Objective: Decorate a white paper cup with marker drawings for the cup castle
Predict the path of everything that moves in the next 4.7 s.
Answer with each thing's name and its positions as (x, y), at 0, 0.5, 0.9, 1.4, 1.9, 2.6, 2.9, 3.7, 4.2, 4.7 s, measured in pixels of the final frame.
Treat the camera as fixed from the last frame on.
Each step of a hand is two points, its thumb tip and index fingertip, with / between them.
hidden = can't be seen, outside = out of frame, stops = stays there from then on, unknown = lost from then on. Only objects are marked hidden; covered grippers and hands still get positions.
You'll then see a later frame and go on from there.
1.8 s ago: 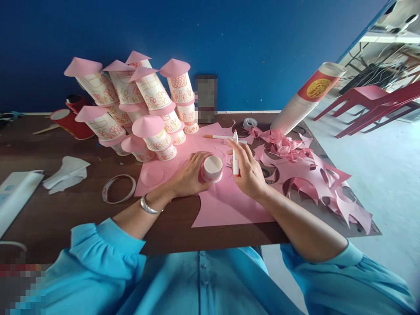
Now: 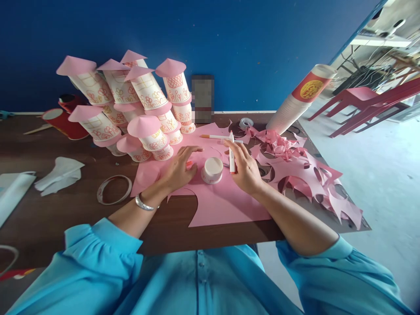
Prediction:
white paper cup with flower drawings: (213, 170) (209, 163) (206, 160) (201, 155) (204, 165) (205, 172) stops
white marker with red end: (232, 153) (233, 153) (226, 164) (228, 160) (225, 157) (233, 163) (238, 165) (238, 168) (231, 175) (231, 173)
red marker cap: (190, 164) hidden hidden hidden hidden hidden hidden (200, 159) (192, 151) (195, 152)
left hand: (193, 165)/(202, 151) (210, 173)/(210, 154) (208, 168)/(214, 151) (210, 170)/(204, 148) (214, 185)/(208, 149) (188, 165)/(192, 164) (187, 166)/(188, 165) (202, 161)/(205, 159) (196, 149)/(191, 153) (195, 152)/(192, 151)
right hand: (233, 164)/(222, 139) (226, 159)/(224, 137) (212, 176)/(215, 149) (221, 166)/(219, 145) (224, 164)/(220, 145) (226, 159)/(220, 154) (228, 160)/(224, 151) (229, 167)/(228, 164) (226, 177)/(221, 170) (226, 176)/(220, 168)

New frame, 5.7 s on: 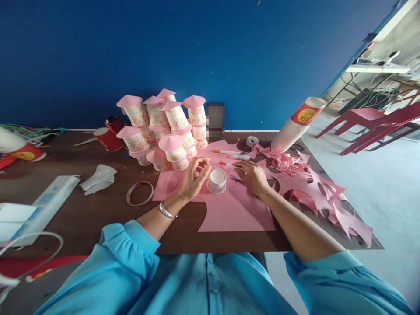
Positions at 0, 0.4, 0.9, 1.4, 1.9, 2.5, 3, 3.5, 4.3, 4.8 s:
white paper cup with flower drawings: (217, 181) (217, 181) (217, 181) (217, 181) (217, 181) (217, 181) (218, 180) (216, 176) (211, 169) (211, 172)
white marker with orange end: (228, 152) (228, 152) (226, 152) (220, 150) (218, 160) (239, 139) (239, 148) (246, 146) (228, 174) (224, 180)
orange marker cap: (216, 151) (216, 151) (215, 151) (209, 150) (207, 166) hidden hidden hidden hidden hidden
left hand: (210, 166)/(209, 161) (209, 164)/(211, 165) (211, 165)/(211, 169) (211, 164)/(208, 161) (211, 163)/(207, 166) (207, 176)/(211, 173) (207, 186)/(220, 167) (216, 181)/(216, 166) (208, 166)/(216, 168) (212, 171)/(221, 166)
right hand: (235, 168)/(230, 167) (237, 153)/(235, 154) (229, 155)/(232, 149) (227, 150)/(222, 148) (218, 159)/(221, 158) (250, 137)/(252, 141) (254, 141)/(248, 149) (249, 145)/(242, 148) (229, 185)/(228, 181) (226, 186)/(224, 187)

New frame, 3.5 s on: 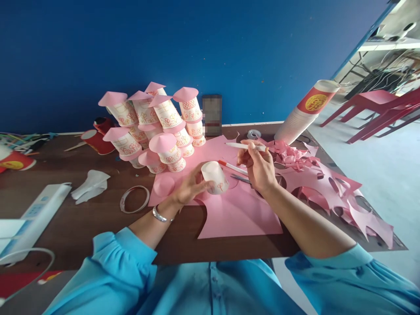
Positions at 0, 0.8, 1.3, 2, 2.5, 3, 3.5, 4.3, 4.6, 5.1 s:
white paper cup with flower drawings: (215, 178) (209, 171) (210, 174) (210, 174) (210, 175) (211, 175) (210, 174) stops
white marker with orange end: (247, 146) (243, 191) (240, 198) (240, 196) (239, 195) (240, 195) (239, 197) stops
left hand: (214, 183)/(214, 165) (205, 167)/(214, 168) (210, 172)/(220, 165) (211, 174)/(218, 171) (211, 172)/(220, 167) (211, 172)/(221, 165) (210, 172)/(219, 168) (208, 170)/(220, 163) stops
right hand: (250, 142)/(243, 144) (229, 188)/(227, 185) (226, 190)/(224, 192) (225, 185)/(222, 188) (225, 185)/(223, 187) (224, 185)/(222, 187) (223, 186)/(221, 190) (224, 190)/(222, 196) stops

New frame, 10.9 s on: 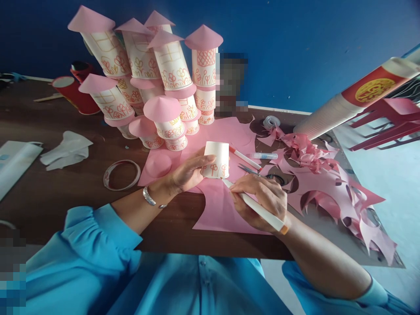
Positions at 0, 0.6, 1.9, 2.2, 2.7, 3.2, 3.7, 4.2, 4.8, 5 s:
white marker with orange end: (255, 206) (250, 204) (252, 204) (251, 202) (251, 201) (252, 204) (263, 197) (256, 201) (254, 198) (253, 199)
left hand: (215, 156)/(228, 152) (219, 157)/(230, 153) (222, 158)/(230, 153) (225, 160)/(232, 153) (226, 162)/(233, 154) (228, 161)/(234, 154) (219, 154)/(228, 150) (213, 149)/(220, 153) (209, 149)/(225, 150) (209, 149)/(227, 151)
right hand: (234, 188)/(230, 194) (230, 188)/(226, 193) (232, 187)/(230, 193) (231, 185)/(229, 192) (231, 186)/(229, 193) (232, 187)/(230, 196) (241, 181)/(239, 185) (235, 185)/(232, 187) stops

